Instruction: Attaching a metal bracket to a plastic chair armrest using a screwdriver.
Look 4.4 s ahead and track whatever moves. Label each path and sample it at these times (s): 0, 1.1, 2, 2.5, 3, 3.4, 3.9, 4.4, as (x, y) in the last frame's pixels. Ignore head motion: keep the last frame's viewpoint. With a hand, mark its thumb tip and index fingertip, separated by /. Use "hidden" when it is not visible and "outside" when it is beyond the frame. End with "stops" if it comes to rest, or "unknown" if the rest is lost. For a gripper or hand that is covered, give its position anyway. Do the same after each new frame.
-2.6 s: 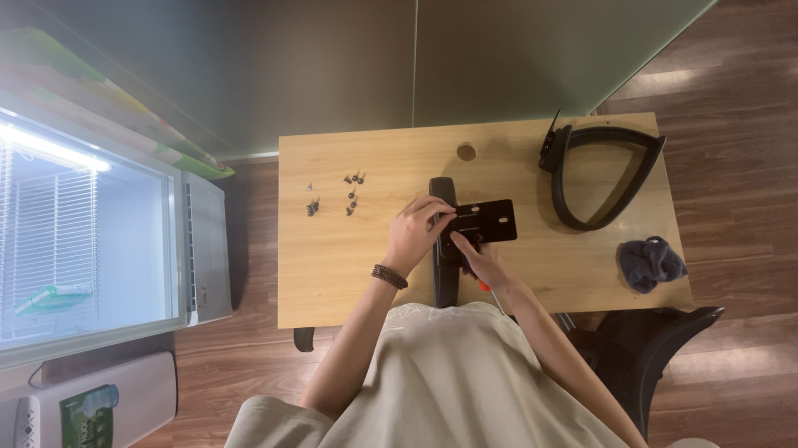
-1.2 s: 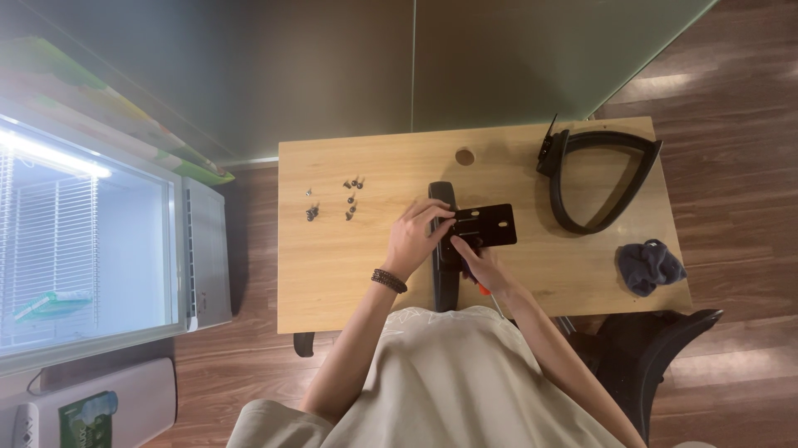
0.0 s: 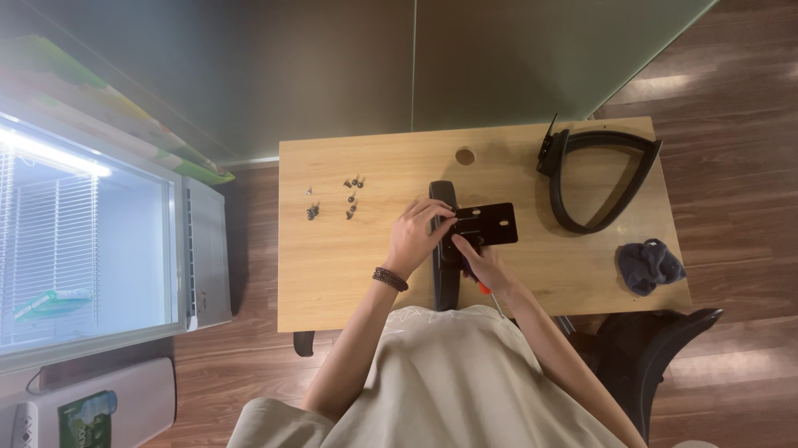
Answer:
black metal bracket plate: (486, 224) (486, 224) (490, 226) (473, 238) (474, 239) (479, 239) (484, 238) (490, 228)
orange and blue screwdriver: (484, 289) (485, 287) (512, 278) (512, 215) (509, 205) (512, 196) (516, 198) (493, 171)
left hand: (452, 221)/(449, 215) (448, 216)/(445, 208) (453, 225)/(454, 207) (450, 225)/(446, 210) (450, 223)/(433, 199) (451, 223)/(439, 201) (451, 222)/(441, 202) (452, 222)/(444, 205)
right hand: (456, 237)/(458, 256) (456, 237)/(458, 257) (473, 254)/(478, 254) (456, 221)/(453, 208) (457, 221)/(452, 209) (456, 219)/(456, 211) (457, 221)/(452, 211) (461, 174)/(475, 161)

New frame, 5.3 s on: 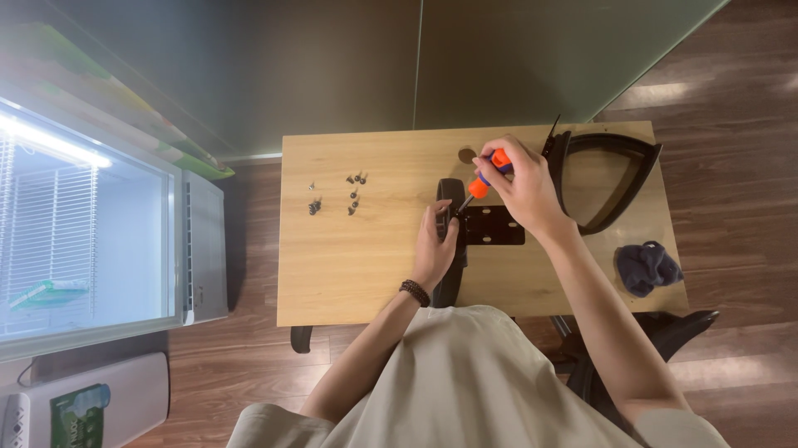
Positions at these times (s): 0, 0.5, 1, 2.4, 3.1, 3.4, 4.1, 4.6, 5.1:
black metal bracket plate: (493, 225) (491, 229) (487, 229) (485, 228) (471, 234) stops
orange and blue screwdriver: (483, 183) (472, 189) (467, 191) (465, 191) (457, 187) (452, 194) (472, 195) (456, 196) (459, 197)
right hand: (477, 161)/(487, 156) (465, 183)/(452, 153) (469, 187)/(449, 157) (473, 183)/(468, 159) (446, 194)/(450, 166) (451, 198)/(443, 163) (461, 188)/(473, 163) (453, 186)/(450, 169) (463, 191)/(451, 166)

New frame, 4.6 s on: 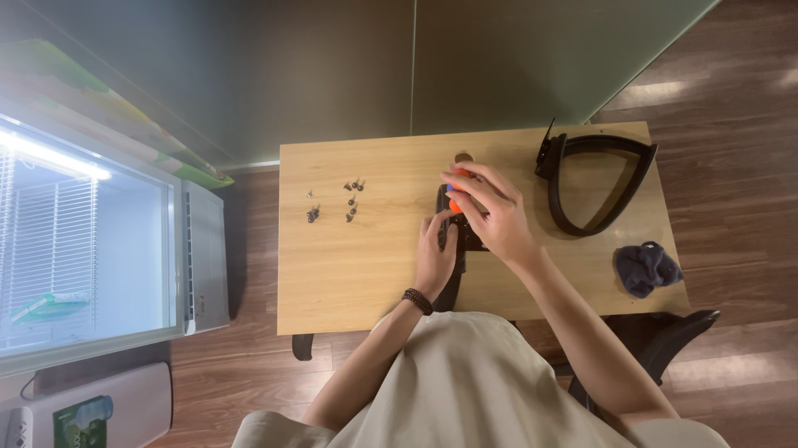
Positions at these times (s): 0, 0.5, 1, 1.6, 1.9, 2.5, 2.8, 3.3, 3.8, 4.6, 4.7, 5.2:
black metal bracket plate: (474, 239) (475, 237) (477, 237) (477, 235) (475, 236) (477, 235) (478, 235) (479, 233) (480, 238) (490, 235) (488, 234) (484, 233)
right hand: (452, 191)/(449, 174) (462, 196)/(449, 171) (457, 190)/(446, 168) (462, 193)/(466, 166) (461, 197)/(448, 176) (458, 197)/(466, 164) (467, 190)/(464, 159) (469, 184)/(468, 168) (457, 185)/(455, 162) (473, 192)/(463, 171) (472, 191)/(472, 169) (464, 199)/(448, 183)

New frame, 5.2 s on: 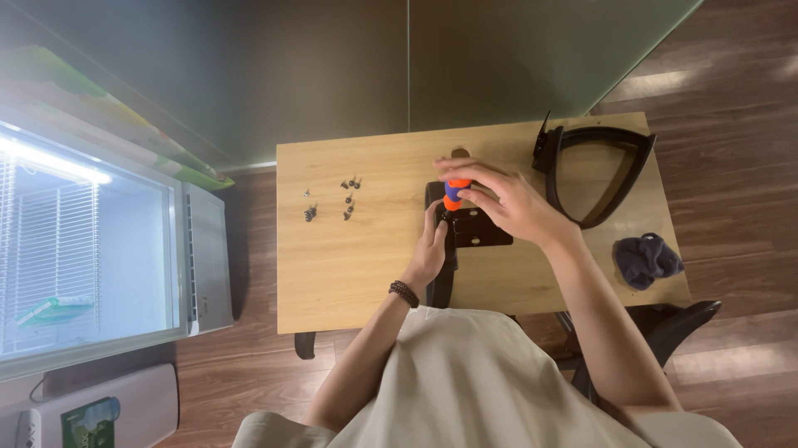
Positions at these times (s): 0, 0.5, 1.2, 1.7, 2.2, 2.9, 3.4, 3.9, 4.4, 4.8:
orange and blue screwdriver: (453, 198) (457, 192) (543, 175) (533, 263) (531, 266) (561, 179) (479, 188) (481, 187) (490, 180) (467, 192)
right hand: (460, 192)/(443, 176) (453, 179)/(457, 155) (518, 160)/(519, 153) (499, 219)/(498, 219) (498, 220)/(497, 225) (546, 156)/(561, 128) (481, 169)/(491, 156) (477, 164)/(497, 155) (488, 148)/(506, 143) (454, 188)/(468, 160)

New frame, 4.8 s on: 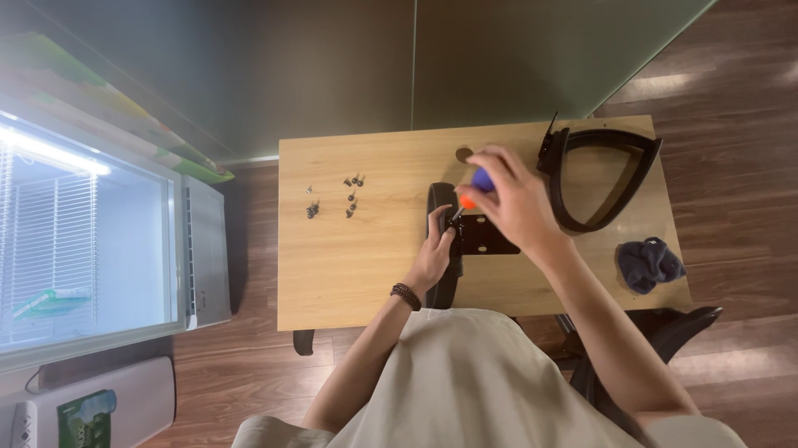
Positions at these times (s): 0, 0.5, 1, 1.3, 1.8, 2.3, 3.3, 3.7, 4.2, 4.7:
orange and blue screwdriver: (471, 193) (447, 205) (458, 201) (456, 203) (454, 198) (457, 200) (451, 203) (461, 195) (452, 192) (450, 193)
left hand: (450, 229)/(448, 207) (445, 226)/(440, 204) (447, 230)/(446, 209) (443, 228)/(441, 206) (441, 229)/(440, 207) (443, 228)/(441, 206) (447, 230)/(443, 208) (444, 227)/(443, 204) (441, 221)/(438, 203) (442, 221)/(460, 234)
right hand: (459, 189)/(473, 160) (445, 214)/(429, 190) (450, 197)/(451, 165) (459, 204)/(454, 193) (447, 198)/(465, 175) (464, 202)/(448, 181) (457, 210)/(440, 185) (465, 198)/(448, 173) (448, 190)/(440, 171) (446, 186)/(445, 175)

